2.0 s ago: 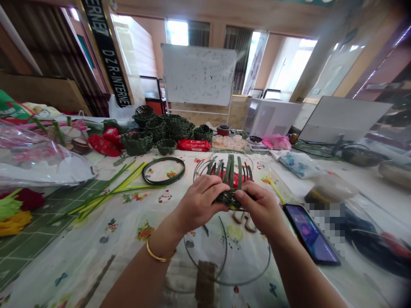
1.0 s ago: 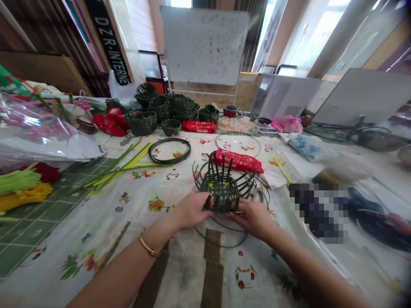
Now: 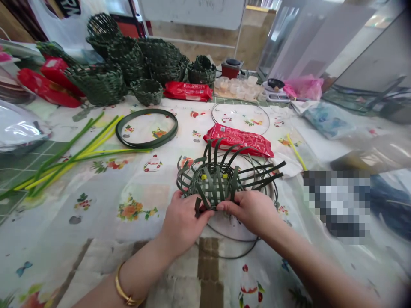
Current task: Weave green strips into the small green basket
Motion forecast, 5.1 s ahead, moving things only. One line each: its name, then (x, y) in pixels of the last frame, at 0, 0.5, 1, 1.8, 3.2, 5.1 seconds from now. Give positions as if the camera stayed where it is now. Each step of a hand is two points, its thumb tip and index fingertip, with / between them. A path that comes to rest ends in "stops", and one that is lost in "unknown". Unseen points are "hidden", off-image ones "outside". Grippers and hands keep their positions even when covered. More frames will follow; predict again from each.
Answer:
unfinished small green woven basket: (215, 184) (217, 183) (216, 185) (217, 183) (207, 197) (224, 188)
long thin green weaving strip: (250, 246) (254, 247) (252, 247) hidden (291, 192) (272, 211)
left hand: (210, 209)/(207, 208) (215, 209)/(217, 213) (217, 213)/(214, 216) (193, 201)/(191, 180) (199, 231)/(205, 196) (158, 204)/(188, 188)
right hand: (218, 203)/(236, 213) (223, 210)/(226, 208) (223, 211)/(225, 211) unknown

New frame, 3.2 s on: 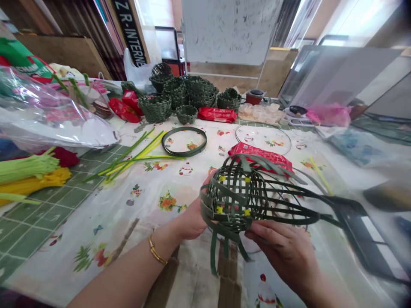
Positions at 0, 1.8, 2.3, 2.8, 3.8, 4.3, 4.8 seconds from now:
unfinished small green woven basket: (234, 197) (249, 191) (258, 187) (247, 189) (241, 192) (248, 186) (250, 191)
long thin green weaving strip: (307, 201) (290, 217) (296, 215) (302, 212) (319, 203) (328, 199) (319, 210)
left hand: (229, 219)/(233, 195) (203, 192)/(221, 186) (245, 232)/(250, 223) (248, 233)/(242, 218) (239, 232)/(240, 213) (230, 232)/(248, 225) (239, 237)/(247, 234)
right hand: (253, 232)/(248, 228) (247, 225)/(246, 241) unknown

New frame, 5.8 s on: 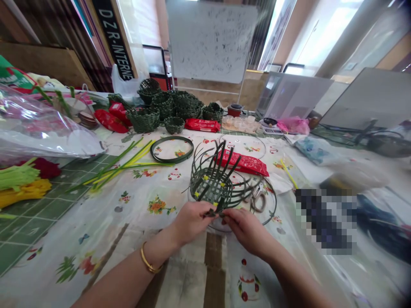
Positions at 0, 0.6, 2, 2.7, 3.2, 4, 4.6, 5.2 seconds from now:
unfinished small green woven basket: (213, 186) (216, 179) (202, 175) (216, 181) (207, 178) (215, 190) (219, 196) (221, 203)
long thin green weaving strip: (275, 205) hidden (288, 207) (312, 186) (303, 186) (264, 187) (262, 187) (260, 196)
left hand: (217, 215)/(221, 215) (211, 218)/(220, 214) (206, 205)/(212, 203) (209, 209)/(214, 209) (210, 207)/(213, 206) (215, 207)/(208, 203) (219, 210)/(212, 206) (215, 207)/(209, 203)

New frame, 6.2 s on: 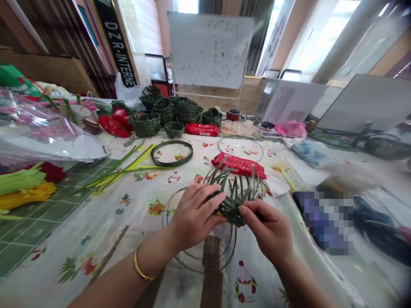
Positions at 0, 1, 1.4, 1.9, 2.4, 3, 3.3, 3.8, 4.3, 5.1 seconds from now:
unfinished small green woven basket: (230, 202) (244, 192) (241, 196) (244, 187) (245, 190) (243, 193) (240, 198) (236, 182) (230, 174) (230, 180)
long thin green weaving strip: (226, 261) (245, 268) (245, 250) (251, 246) (251, 246) (275, 253) (283, 261) (259, 210) (267, 218) (294, 188)
left hand: (226, 217)/(225, 195) (251, 195)/(247, 202) (241, 186)/(237, 201) (249, 197)/(244, 199) (250, 206)/(247, 195) (238, 212)/(238, 204) (236, 216)/(236, 207) (237, 201)/(237, 207) (233, 199)/(237, 208) (245, 212)/(237, 221)
right hand: (240, 210)/(241, 212) (243, 212)/(242, 214) (245, 215)/(245, 215) (245, 209)/(246, 207) (243, 209)/(247, 209) (258, 216)/(258, 209) (258, 222)/(254, 216) (267, 212)/(263, 210) (263, 200)/(266, 202) (289, 195)/(286, 196)

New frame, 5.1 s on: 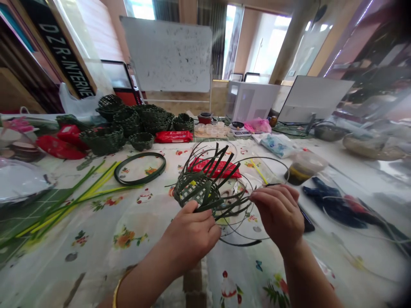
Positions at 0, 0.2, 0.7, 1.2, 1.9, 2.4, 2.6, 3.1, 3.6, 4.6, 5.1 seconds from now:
unfinished small green woven basket: (198, 191) (196, 190) (192, 200) (199, 219) (201, 217) (205, 221) (206, 222) (204, 215) (201, 201) (195, 188) (194, 189)
long thin green weaving strip: (257, 188) (255, 188) (226, 190) (225, 267) (221, 273) (213, 273) (215, 273) (217, 267) (222, 223) (221, 224) (228, 211)
left hand: (216, 223)/(210, 235) (213, 222)/(210, 232) (185, 204)/(184, 202) (200, 213)/(198, 209) (193, 189)/(194, 180) (207, 202)/(207, 213) (206, 202)/(208, 211) (205, 221)/(205, 218) (199, 214)/(201, 216) (190, 205)/(193, 210) (194, 209)/(198, 214)
right hand: (255, 195)/(251, 198) (255, 195)/(253, 195) (239, 200)/(235, 194) (216, 221)/(213, 209) (209, 219)/(208, 216) (210, 221)/(206, 215) (212, 219)/(207, 215) (217, 221)/(211, 220) (226, 216)/(228, 222) (229, 215)/(222, 199) (233, 209)/(231, 209)

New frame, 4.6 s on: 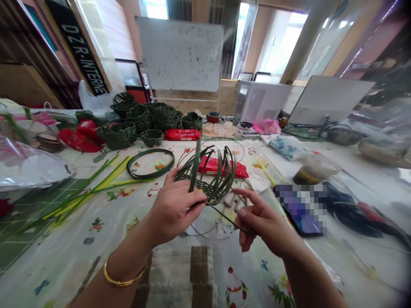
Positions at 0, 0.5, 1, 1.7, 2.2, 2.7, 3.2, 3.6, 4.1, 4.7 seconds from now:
unfinished small green woven basket: (207, 184) (204, 185) (222, 201) (220, 203) (208, 200) (210, 209) (211, 218) (210, 217) (215, 198) (216, 195)
long thin green weaving strip: (230, 221) (236, 208) (262, 205) (260, 199) (235, 197) (235, 247) (221, 282) (219, 247) (218, 258) (212, 243)
left hand: (202, 200)/(205, 204) (204, 204)/(208, 209) (232, 232)/(224, 241) (215, 219)/(215, 224) (199, 196)/(198, 193) (212, 201)/(208, 199) (213, 199)/(208, 199) (209, 205)/(207, 200) (208, 196)/(209, 185) (211, 196)/(211, 199)
right hand: (238, 212)/(231, 197) (242, 207)/(239, 207) (264, 195)/(257, 189) (267, 198)/(267, 194) (253, 203)/(247, 202) (225, 221)/(222, 212) (227, 214)/(229, 216) (223, 212)/(225, 203) (223, 211)/(222, 210) (216, 212)/(215, 209)

